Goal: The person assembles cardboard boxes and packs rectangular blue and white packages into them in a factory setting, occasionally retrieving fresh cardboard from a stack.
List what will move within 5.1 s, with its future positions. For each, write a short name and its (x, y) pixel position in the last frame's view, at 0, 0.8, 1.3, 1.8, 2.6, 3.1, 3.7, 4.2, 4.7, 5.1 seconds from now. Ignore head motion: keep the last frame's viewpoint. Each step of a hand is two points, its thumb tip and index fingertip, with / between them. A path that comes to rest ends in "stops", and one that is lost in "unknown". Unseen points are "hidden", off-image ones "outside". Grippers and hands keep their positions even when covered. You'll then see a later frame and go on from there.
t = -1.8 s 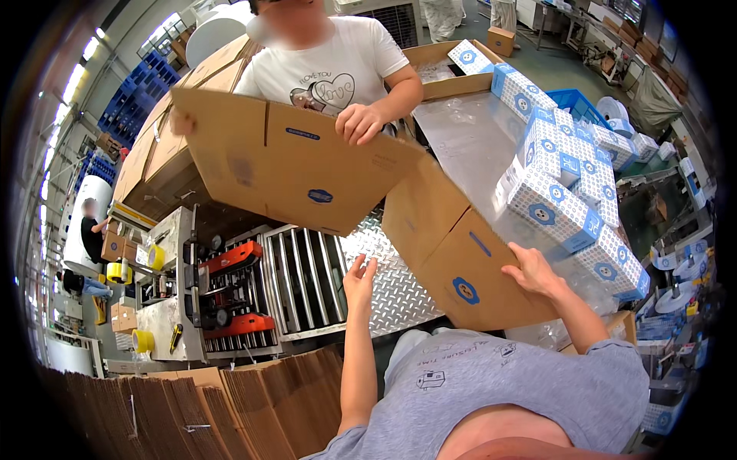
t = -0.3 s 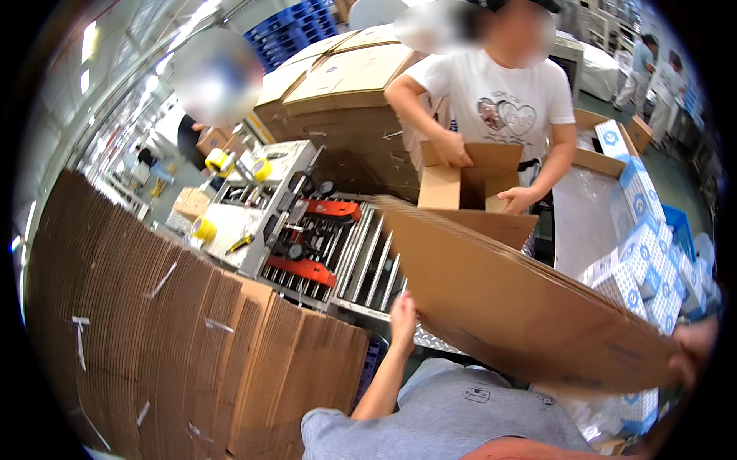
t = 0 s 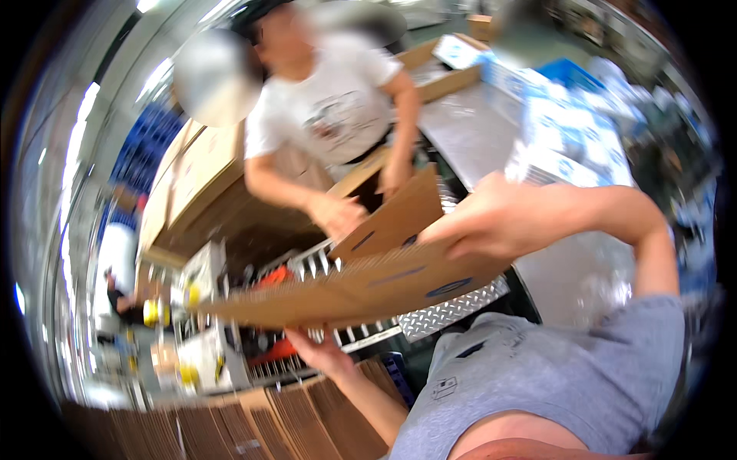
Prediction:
brown cardboard box: (363, 282) (424, 296) (455, 267) (453, 268) (412, 296) (439, 303) (448, 299) stops
blue and white package: hidden hidden hidden hidden hidden (539, 132) (539, 132) (548, 159) (531, 117) (470, 245)
blue and white package: hidden (610, 166) (610, 166) (610, 166) (610, 166) (610, 166) (610, 176) (604, 169) (569, 170) (555, 203)
left hand: (287, 342)/(282, 330) (346, 307)/(316, 297) (436, 301)/(399, 270) (459, 308)/(441, 277) (353, 337)/(359, 335) (374, 315)/(374, 308) (395, 277)/(389, 269) (541, 200)/(519, 162) (496, 158)/(484, 117) (416, 283)/(404, 245)
right hand: (459, 257)/(432, 244) (463, 273)/(470, 270) (464, 268)/(449, 264) (468, 246)/(462, 249) (407, 322)/(406, 304) (467, 278)/(475, 274) (576, 174)/(586, 152) (597, 183)/(617, 157) (572, 187)/(558, 159) (554, 213)/(552, 170)

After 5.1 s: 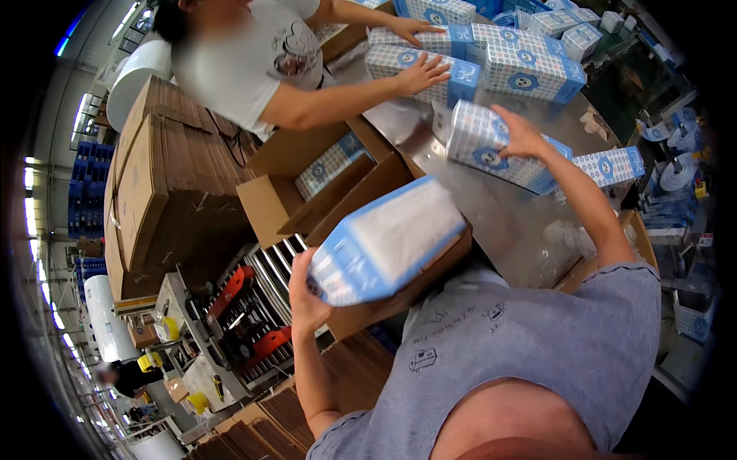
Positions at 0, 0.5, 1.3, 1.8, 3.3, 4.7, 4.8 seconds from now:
blue and white package: (386, 242) (417, 267) (433, 263) (433, 263) hidden hidden hidden
blue and white package: (504, 147) (310, 260) (420, 231) hidden hidden hidden hidden
blue and white package: (532, 76) (532, 76) (532, 94) (497, 157) (425, 287) (412, 266) (412, 266)
blue and white package: hidden (476, 52) (476, 52) (476, 52) (376, 237) (391, 238) (391, 238)
left hand: (345, 282)/(319, 248) (405, 290)/(406, 269) (433, 247)/(437, 237) (490, 181)/(488, 130) (402, 274)/(394, 257) (537, 220)/(554, 214) (535, 218)/(550, 211)
right hand: (504, 158)/(496, 109) (399, 271)/(357, 230) (522, 108)/(525, 64) (492, 134)/(483, 108) (385, 234)/(360, 245) (570, 233)/(570, 227) (571, 231)/(571, 226)

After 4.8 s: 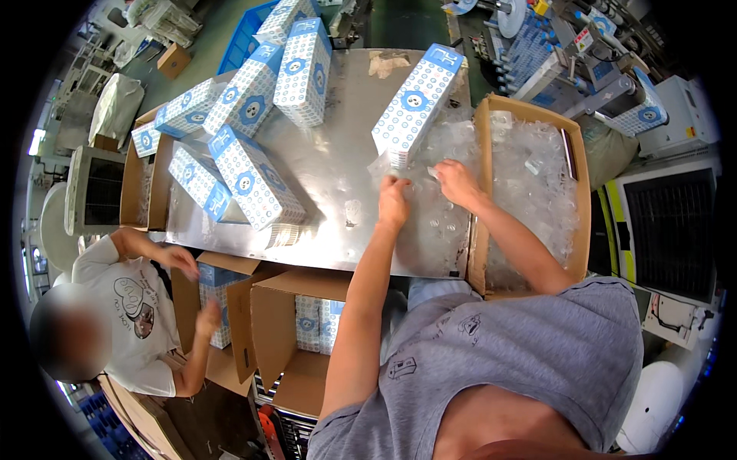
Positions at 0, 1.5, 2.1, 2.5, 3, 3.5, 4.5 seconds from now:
blue and white package: (245, 98) (245, 98) (228, 146) (298, 207) (244, 275) (252, 379) (336, 335)
blue and white package: hidden (242, 114) (242, 114) (242, 114) (251, 153) (215, 250) (274, 345)
left hand: (401, 197)/(409, 180) (320, 337)/(311, 326) (306, 337)/(296, 327) (320, 225)/(283, 174) (266, 293)/(218, 278) (292, 388)/(264, 391) (352, 345)/(321, 332)
right hand: (441, 178)/(437, 173) (300, 298)/(296, 299) (236, 168)/(224, 124) (344, 191)/(297, 180) (285, 161)/(250, 163) (250, 205)/(209, 188) (296, 348)/(271, 368)

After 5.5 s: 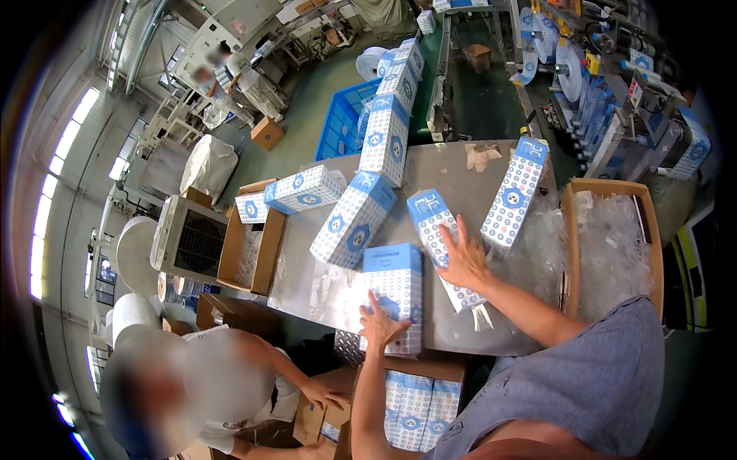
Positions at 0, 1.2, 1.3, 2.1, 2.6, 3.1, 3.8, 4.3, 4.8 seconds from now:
brown cardboard box: (412, 400) (412, 400) (412, 400) (412, 400) (412, 400) (407, 415) (411, 414) (414, 412) outside
blue and white package: (391, 297) (404, 256) (404, 244) (399, 234) (399, 234) (399, 234) (399, 234) (399, 234) hidden
blue and white package: (447, 248) (463, 225) (466, 227) (459, 224) stops
blue and white package: (355, 219) (425, 235) (427, 233) (420, 234) (434, 213) stops
blue and white package: (515, 193) (515, 193) (515, 193) (512, 180) (508, 167) stops
left hand: (408, 324)/(366, 293) (414, 259)/(380, 241) (413, 251)/(380, 230) (465, 302)/(450, 255) (373, 352)/(356, 342) (420, 445)/(411, 440) (443, 456)/(435, 444) (403, 432)/(386, 433) outside
right hand: (442, 269)/(443, 226) (442, 255)/(453, 221) (451, 258)/(455, 228) (533, 181)/(510, 152) (510, 165)/(507, 152) (418, 389)/(402, 396) (421, 388)/(411, 388) (419, 354)/(410, 340) (393, 421)/(397, 404)

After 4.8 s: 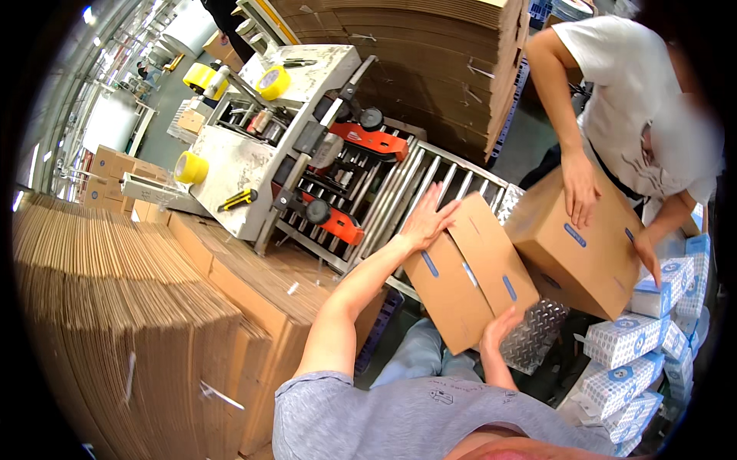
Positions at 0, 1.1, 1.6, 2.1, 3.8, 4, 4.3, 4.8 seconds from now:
brown cardboard box: (470, 274) (375, 172) (337, 225) (337, 225) hidden hidden hidden hidden
left hand: (455, 226)/(459, 205) (383, 175)/(376, 152) (315, 240)/(319, 221) unknown
right hand: (512, 307)/(522, 309) (424, 177)/(445, 173) (451, 274)/(451, 270) (451, 332)/(450, 325) (577, 386)/(630, 330) (613, 408)/(656, 368) (598, 398)/(615, 380) (586, 358)/(594, 345)

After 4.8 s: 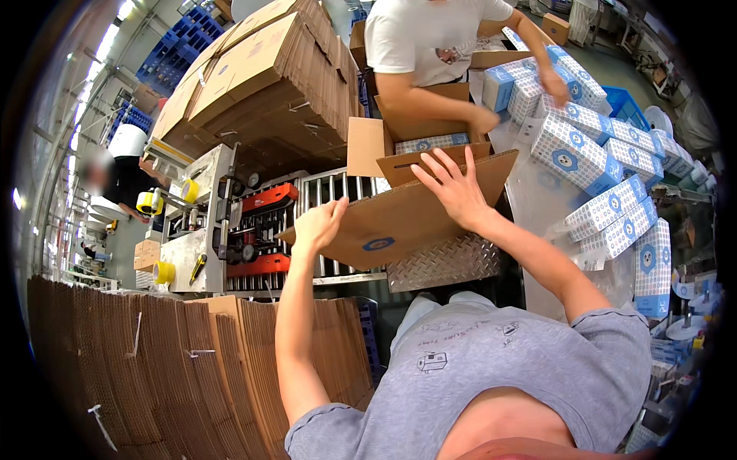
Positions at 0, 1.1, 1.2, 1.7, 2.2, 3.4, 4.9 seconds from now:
brown cardboard box: (403, 219) (436, 232) (439, 231) (418, 235) (402, 247) (445, 243) (445, 243)
blue and white package: hidden hidden hidden hidden (579, 123) (593, 132) (464, 258)
blue and white package: hidden hidden hidden hidden (628, 165) (628, 165) (418, 182)
left hand: (349, 201)/(339, 213) (431, 242)/(427, 237) (439, 260)/(438, 252) (391, 240)/(391, 215) (312, 245)/(332, 247) (517, 170)/(510, 133) (444, 277)/(448, 254)
right hand: (445, 189)/(422, 171) (454, 213)/(432, 185) (457, 207)/(441, 160) (487, 159)/(471, 163) (410, 239)/(411, 221) (564, 164)/(554, 134) (456, 200)/(440, 159)

